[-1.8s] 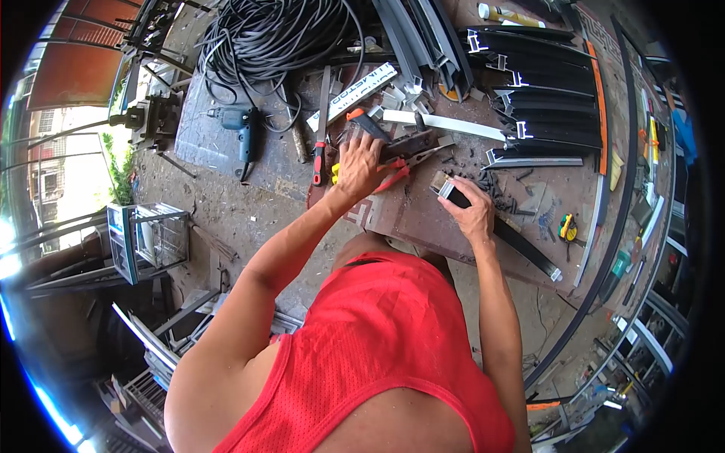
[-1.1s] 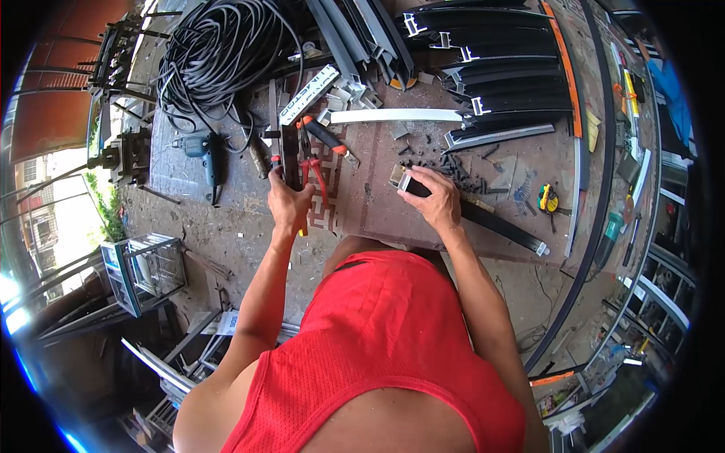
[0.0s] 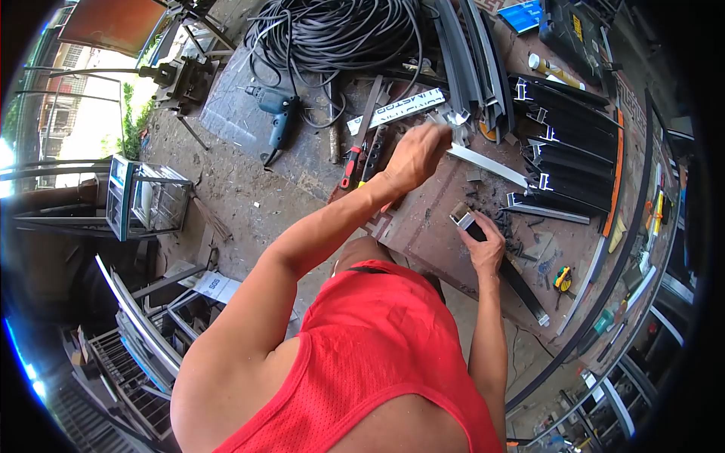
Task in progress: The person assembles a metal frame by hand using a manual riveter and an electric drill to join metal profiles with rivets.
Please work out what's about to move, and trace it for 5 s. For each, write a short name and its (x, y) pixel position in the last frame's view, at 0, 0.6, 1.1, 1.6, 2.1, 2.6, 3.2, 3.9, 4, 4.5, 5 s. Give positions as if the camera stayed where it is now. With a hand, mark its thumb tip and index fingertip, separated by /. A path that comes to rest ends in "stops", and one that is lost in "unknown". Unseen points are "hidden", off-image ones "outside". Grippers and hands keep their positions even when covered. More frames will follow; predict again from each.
orange and black utility knife: (380, 129) (347, 106) stops
white aluminium bar: (485, 163) (485, 163) (496, 167) (549, 175) (553, 230) stops
small translucent tapered strip: hidden hidden hidden hidden hidden hidden hidden (459, 190) (449, 203) (454, 208) (454, 212)
left hand: (444, 146)/(447, 132) (435, 136)/(436, 123) (440, 152)/(450, 140) (497, 188)/(504, 173) (544, 217)/(547, 205) (549, 277)/(547, 267) (547, 345)/(550, 338) (448, 181)/(447, 178) (442, 198)/(442, 196) (449, 209)/(452, 202) (474, 168)/(470, 188)
right hand: (463, 230)/(475, 214) (462, 230)/(474, 215) (464, 232)/(477, 218) (463, 233)/(475, 218) (461, 235)/(474, 218) (449, 220)/(461, 205) (462, 211)/(477, 202) (466, 230)/(479, 216) stops

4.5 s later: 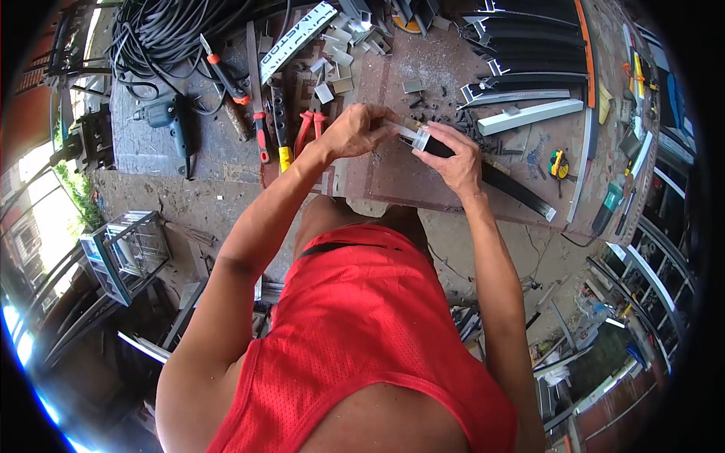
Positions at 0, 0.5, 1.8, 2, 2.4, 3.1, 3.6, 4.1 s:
blue electric drill: (167, 114) (167, 114) (171, 113) (166, 113) (135, 184) (471, 196) (464, 184) (464, 176)
left hand: (394, 134)/(395, 124) (404, 77)/(410, 100) (198, 123)/(156, 119) (187, 125)/(150, 132) (162, 202)/(138, 196) (499, 226)/(432, 188) (491, 212)/(426, 178) (493, 206)/(427, 173)
right hand: (422, 151)/(429, 128) (420, 151)/(429, 128) (433, 158)/(425, 131) stops

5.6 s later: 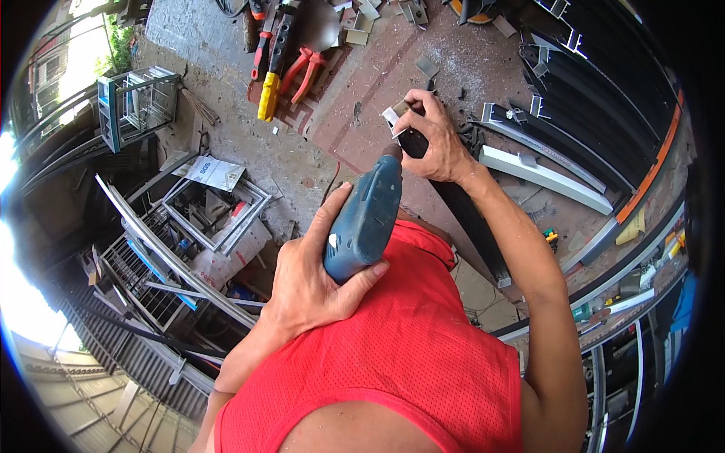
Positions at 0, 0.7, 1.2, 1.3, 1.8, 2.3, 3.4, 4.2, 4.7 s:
black metal profile with end brackets: (457, 202) (455, 204) (458, 204) (459, 204) (454, 194) (445, 172) (442, 178) stops
yellow-handled hand riveter: (275, 66) (275, 66) (275, 66) (275, 66) (275, 66) (275, 66) (275, 74) (175, 131) (135, 105)
blue electric drill: (365, 220) (370, 211) (391, 226) (392, 228) (355, 243) (203, 54) (207, 34) stops
left hand: (384, 271)/(344, 186) (386, 260)/(349, 177) (389, 278)/(393, 199) (390, 279)/(395, 200) (351, 307)/(345, 217) (220, 52)/(184, 44) (279, 57)/(269, 46) (177, 131)/(185, 118) (128, 117)/(132, 99)
right hand: (406, 149)/(401, 128) (406, 148)/(400, 127) (402, 150)/(401, 129) (402, 152)/(400, 129) (410, 151)/(403, 127) (411, 185)/(433, 164) (416, 183)/(421, 181) (242, 24)/(245, 19) (255, 48)/(258, 41)

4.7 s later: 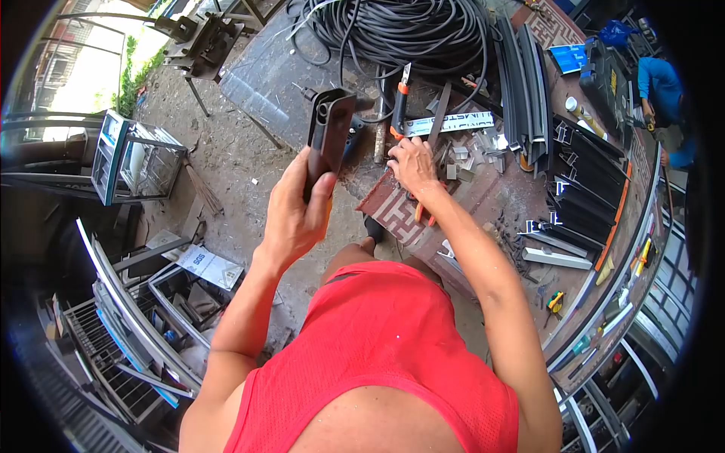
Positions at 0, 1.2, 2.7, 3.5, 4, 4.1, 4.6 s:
yellow-handled hand riveter: (321, 170) (457, 297) (417, 298) (417, 289) (422, 291) (421, 290) (416, 288)
left hand: (327, 181)/(318, 161) (463, 295)/(447, 304) (446, 295)/(441, 286) (444, 290)/(441, 282) stops
right hand: (390, 161)/(392, 156) (541, 267)/(535, 258) (456, 271)/(459, 256) (456, 269)/(461, 255) (460, 268)/(458, 250) stops

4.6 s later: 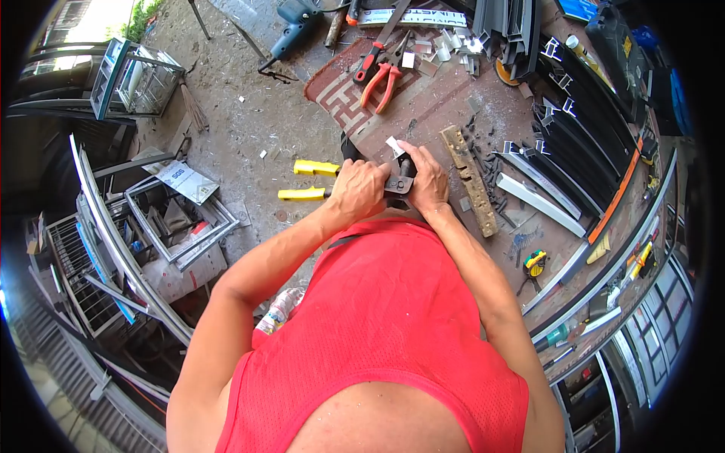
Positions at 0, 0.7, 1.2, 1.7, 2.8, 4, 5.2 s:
black metal profile with end brackets: (433, 208) (438, 208) (438, 210) (441, 211) (464, 228) (464, 228) (470, 227)
yellow-handled hand riveter: (351, 183) (369, 199) (366, 195) (367, 188) (376, 182) (360, 144) (401, 90)
left hand: (380, 189)/(379, 178) (379, 224)/(371, 188) (373, 217)/(361, 208) (370, 214)/(355, 208) (373, 221)/(357, 193) (365, 168)/(348, 147) (358, 83)/(367, 80)
right hand: (405, 169)/(402, 143) (404, 170)/(421, 135) (407, 170)/(418, 137) (411, 168)/(425, 133) (432, 142)/(395, 151) (399, 189)/(412, 175) (414, 186)/(445, 175)

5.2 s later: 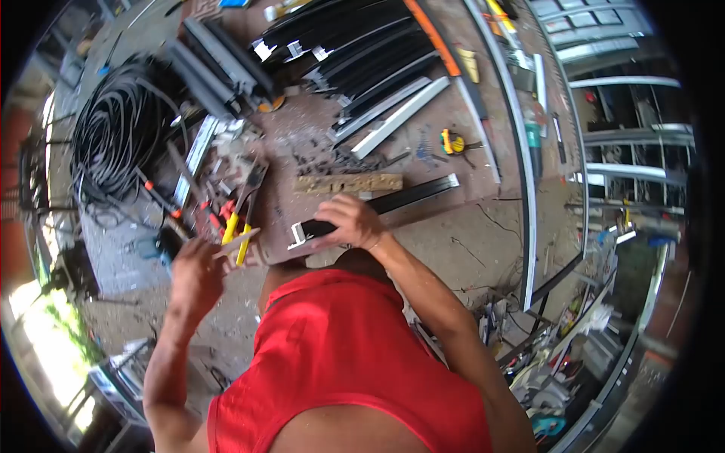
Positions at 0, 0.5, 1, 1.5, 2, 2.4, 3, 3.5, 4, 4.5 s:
black metal profile with end brackets: (379, 206) (371, 201) (357, 205) (357, 205) (357, 205) (357, 205) (357, 205) (361, 201) (387, 208) (414, 235)
yellow-handled hand riveter: (244, 210) (244, 210) (242, 217) (232, 222) (242, 256) (344, 259) (323, 297) (267, 344) (283, 306) (287, 297)
small silver rivet: hidden hidden hidden hidden hidden (331, 147) (298, 218) (237, 263) (289, 246) (316, 238)
left hand: (219, 259)/(220, 253) (251, 209)/(226, 185) (246, 216)/(235, 205) (217, 206)/(220, 211) (221, 252)/(227, 259) (321, 257)/(336, 266) (305, 294)/(311, 303) (265, 339)/(252, 304) (303, 290)/(294, 289) (317, 285)/(300, 278)
right hand: (318, 247)/(321, 218) (336, 214)/(341, 203) (493, 104)/(493, 103) (504, 56)/(506, 56) (522, 48)/(518, 49) (343, 132)/(334, 127) (303, 214)/(298, 210) (317, 225)/(303, 200) (332, 218)/(314, 186) (356, 242)/(344, 203)

